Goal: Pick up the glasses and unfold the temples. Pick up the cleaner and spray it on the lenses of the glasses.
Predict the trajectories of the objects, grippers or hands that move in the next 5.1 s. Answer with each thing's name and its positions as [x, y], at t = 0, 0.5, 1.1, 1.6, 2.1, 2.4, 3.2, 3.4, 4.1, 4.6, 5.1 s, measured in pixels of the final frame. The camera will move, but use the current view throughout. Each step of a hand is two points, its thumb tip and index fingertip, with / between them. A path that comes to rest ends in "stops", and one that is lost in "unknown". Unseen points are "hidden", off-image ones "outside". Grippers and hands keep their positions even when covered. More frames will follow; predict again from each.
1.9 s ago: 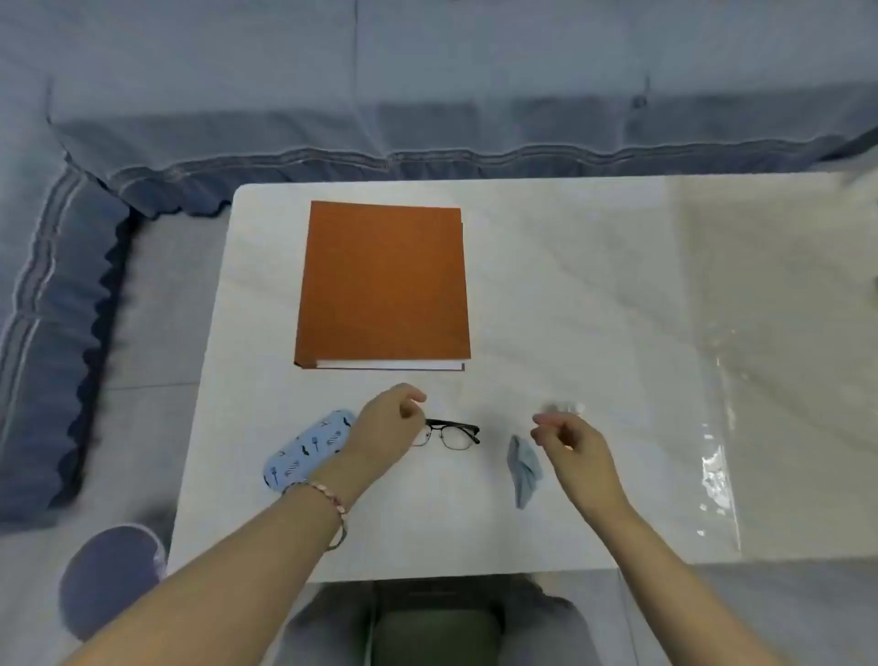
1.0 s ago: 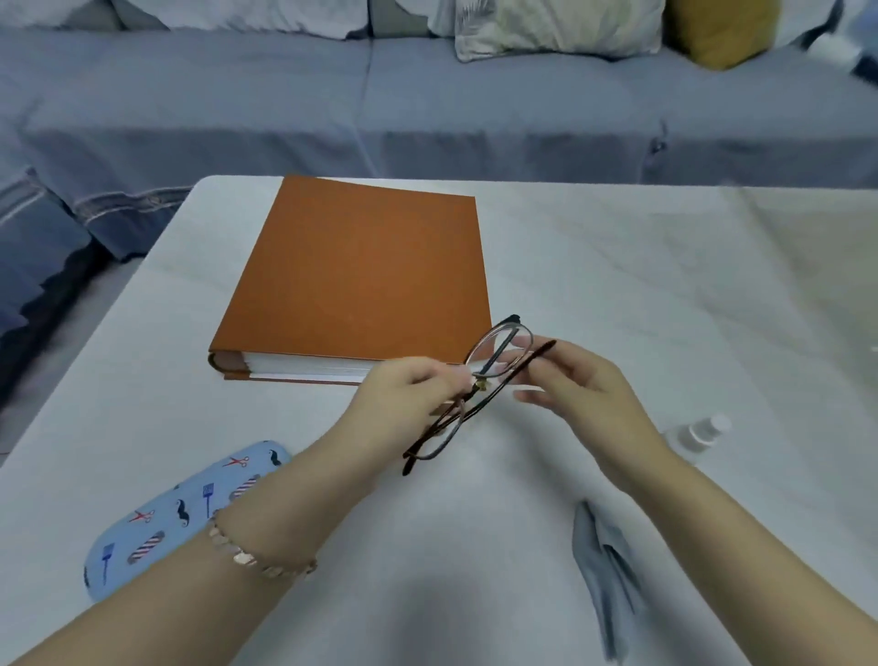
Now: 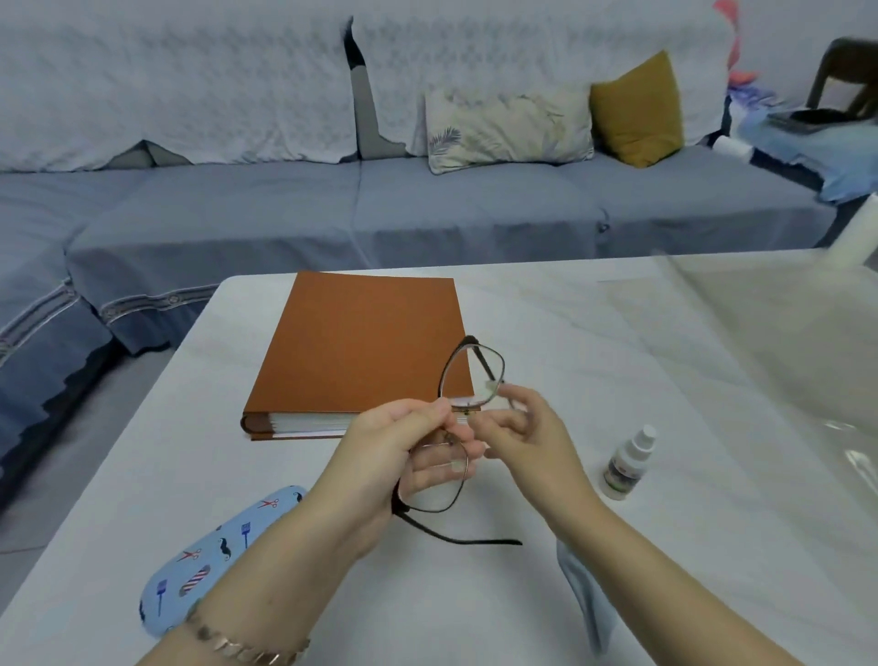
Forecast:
black-framed glasses: [460, 419] [496, 474] [512, 417] [479, 398] [461, 404] [458, 415] [477, 441] [479, 444] [477, 445] [492, 447] [484, 470]
small white spray bottle: [627, 464] [627, 464] [627, 464] [626, 457] [624, 476] [604, 453] [574, 446] [598, 451] [562, 480] [654, 453] [616, 491]
left hand: [451, 399]/[461, 426] [499, 452]/[509, 489] [452, 420]/[482, 425] [432, 409]/[457, 410] [414, 423]/[443, 416] [412, 438]/[442, 429] [426, 458]/[460, 450] [426, 473]/[460, 451] [436, 481]/[467, 455] [415, 523]/[460, 494] [416, 490]/[428, 493]
right hand: [467, 416]/[477, 385] [511, 389]/[502, 375] [612, 396]/[608, 381] [615, 446]/[618, 450] [621, 422]/[582, 364] [568, 458]/[549, 351] [558, 453]/[515, 394] [580, 458]/[533, 380] [547, 499]/[490, 431] [626, 475]/[571, 385] [574, 486]/[536, 402]

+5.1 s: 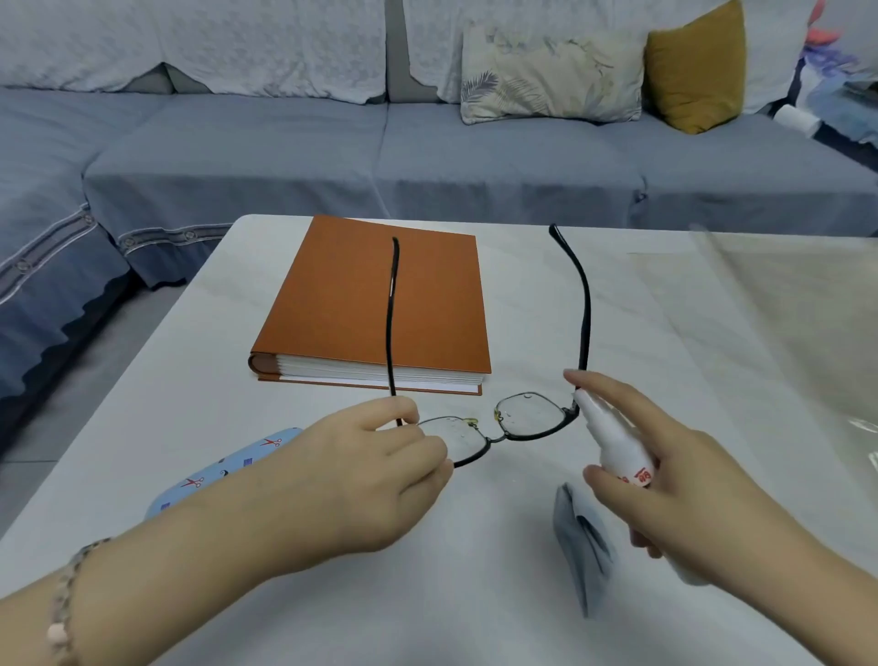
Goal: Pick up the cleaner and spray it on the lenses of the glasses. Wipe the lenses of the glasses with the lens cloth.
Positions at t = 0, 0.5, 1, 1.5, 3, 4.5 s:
black-framed glasses: [491, 431] [504, 438] [508, 441] [487, 443] [481, 416] [421, 390]
small white spray bottle: [631, 467] [633, 452] [572, 484] [538, 484] [613, 430] [613, 430]
light blue lens cloth: [583, 545] [583, 545] [583, 545] [583, 545] [583, 545] [500, 496]
left hand: [419, 445]/[431, 448] [426, 450]/[444, 450] [442, 451]/[457, 448] [438, 450]/[453, 447] [404, 447]/[428, 429] [481, 431]/[425, 409]
right hand: [584, 457]/[556, 366] [607, 444]/[565, 367] [545, 473]/[501, 395] [510, 474]/[462, 427] [487, 439]/[486, 354] [482, 387]/[471, 408]

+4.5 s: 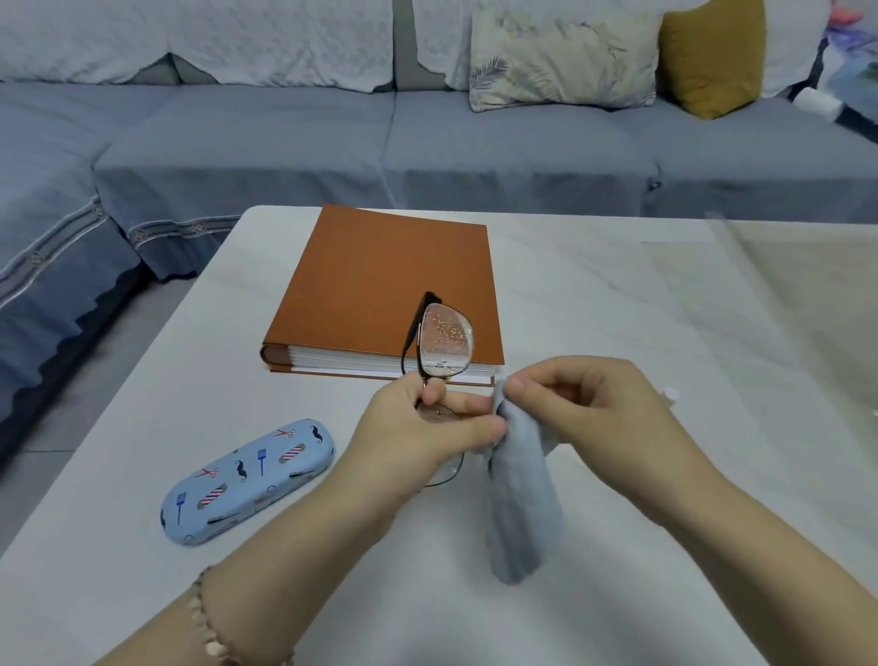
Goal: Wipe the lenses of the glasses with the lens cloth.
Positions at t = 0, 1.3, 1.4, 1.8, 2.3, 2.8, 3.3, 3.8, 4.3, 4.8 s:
black-framed glasses: [438, 380] [459, 438] [462, 442] [471, 464] [486, 462] [499, 472] [495, 468] [508, 461] [508, 453] [439, 424]
light blue lens cloth: [521, 488] [501, 403] [507, 406] [504, 422] [520, 426] [542, 448] [537, 445] [545, 442] [551, 437] [571, 461]
left hand: [499, 422]/[442, 399] [468, 414]/[473, 457] [468, 424]/[474, 463] [490, 421]/[491, 474] [499, 431]/[517, 497] [537, 453]/[533, 513] [504, 438]/[517, 499] [519, 438]/[526, 493] [504, 419]/[524, 480] [498, 443]/[446, 444]
right hand: [500, 377]/[490, 398] [466, 391]/[480, 364] [467, 388]/[507, 351] [472, 397]/[484, 431] [503, 372]/[504, 419] [519, 448]/[510, 466] [553, 376]/[526, 433] [540, 393]/[526, 443] [531, 409]/[521, 467] [556, 387]/[586, 445]

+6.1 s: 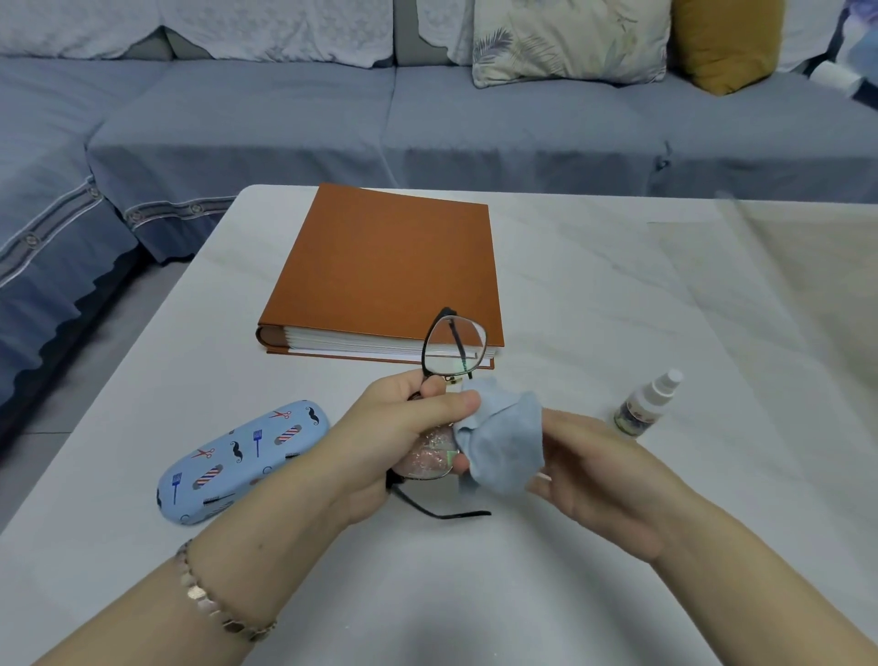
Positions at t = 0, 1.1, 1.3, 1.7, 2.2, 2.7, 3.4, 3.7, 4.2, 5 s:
black-framed glasses: [442, 384] [404, 383] [423, 393] [435, 389] [382, 362] [433, 384] [511, 457] [517, 487] [519, 454] [493, 464]
light blue lens cloth: [499, 437] [599, 453] [545, 399] [538, 412] [512, 408] [554, 415] [521, 407] [539, 408] [529, 428] [509, 421]
left hand: [478, 394]/[425, 401] [455, 379]/[421, 375] [482, 398]/[441, 394] [484, 413]/[457, 398] [432, 383]/[390, 375] [424, 355]/[429, 402] [515, 407]/[513, 465] [528, 441]/[543, 491] [529, 430]/[553, 476] [522, 452]/[544, 485]
right hand: [513, 402]/[476, 412] [590, 364]/[575, 333] [584, 346]/[566, 331] [591, 346]/[569, 342] [566, 412]/[565, 394] [572, 373]/[552, 378] [501, 389]/[513, 450] [548, 342]/[525, 383] [513, 426]/[522, 467] [490, 395]/[477, 446]

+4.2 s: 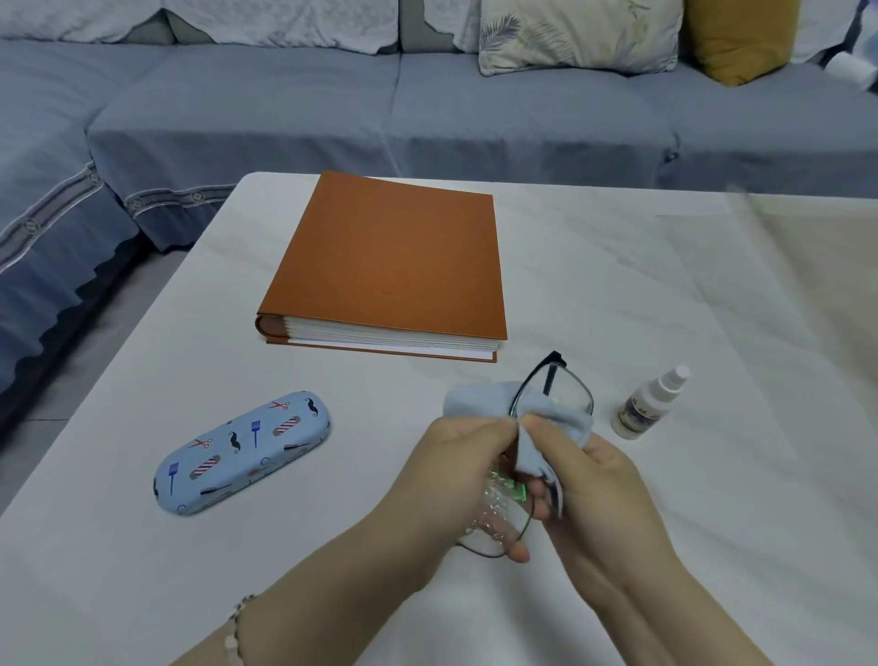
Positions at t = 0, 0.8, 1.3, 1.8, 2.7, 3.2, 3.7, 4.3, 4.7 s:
black-framed glasses: [521, 450] [495, 460] [497, 451] [499, 445] [487, 442] [499, 422] [502, 439] [505, 456] [460, 401]
light blue lens cloth: [532, 423] [512, 416] [563, 448] [540, 455] [545, 455] [558, 436] [553, 439] [539, 422] [547, 423]
left hand: [532, 426]/[557, 473] [526, 448]/[548, 483] [504, 426]/[500, 496] [504, 416]/[495, 486] [489, 421]/[469, 464] [490, 390]/[499, 456] [499, 411]/[516, 472] [502, 427]/[520, 494] [462, 397]/[497, 428]
right hand: [515, 421]/[525, 463] [493, 389]/[479, 441] [550, 435]/[503, 421] [506, 438]/[494, 468] [512, 427]/[501, 467] [555, 386]/[494, 414] [522, 406]/[498, 454] [520, 367]/[502, 413] [589, 379]/[523, 385]

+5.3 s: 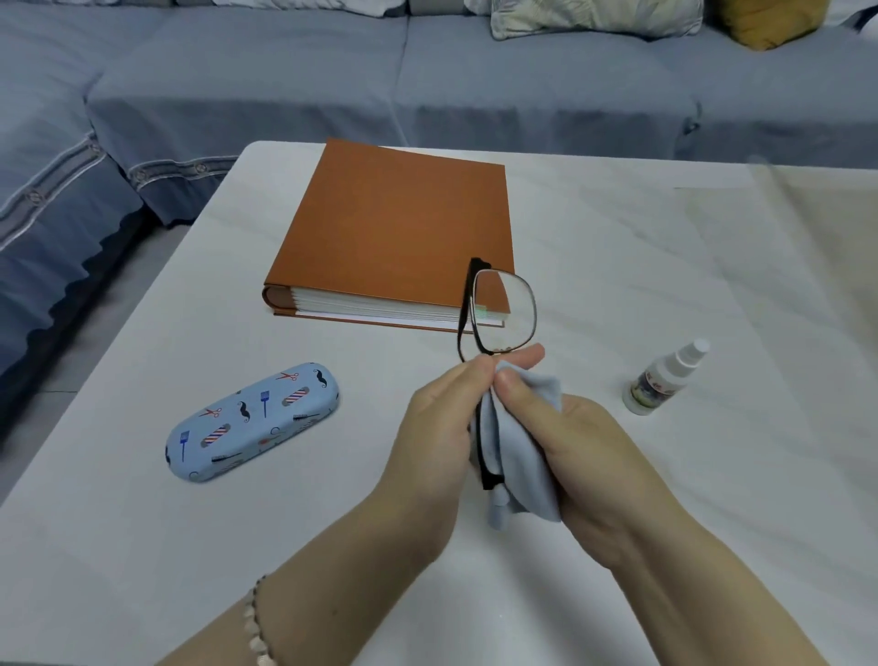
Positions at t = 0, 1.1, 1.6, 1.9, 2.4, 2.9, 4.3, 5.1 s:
black-framed glasses: [494, 358] [488, 368] [479, 365] [469, 368] [470, 377] [448, 364] [450, 368] [419, 344]
light blue lens cloth: [519, 442] [511, 459] [518, 468] [497, 467] [508, 467] [485, 481] [568, 455] [629, 394]
left hand: [498, 355]/[551, 352] [480, 334]/[546, 351] [467, 339]/[530, 365] [450, 340]/[508, 368] [454, 348]/[516, 382] [431, 335]/[488, 366] [522, 376]/[480, 383] [394, 307]/[415, 359]
right hand: [492, 362]/[471, 431] [467, 393]/[448, 392] [476, 421]/[462, 439] [455, 398]/[444, 430] [459, 403]/[457, 422] [454, 419]/[447, 479] [503, 434]/[528, 441] [638, 391]/[620, 404]

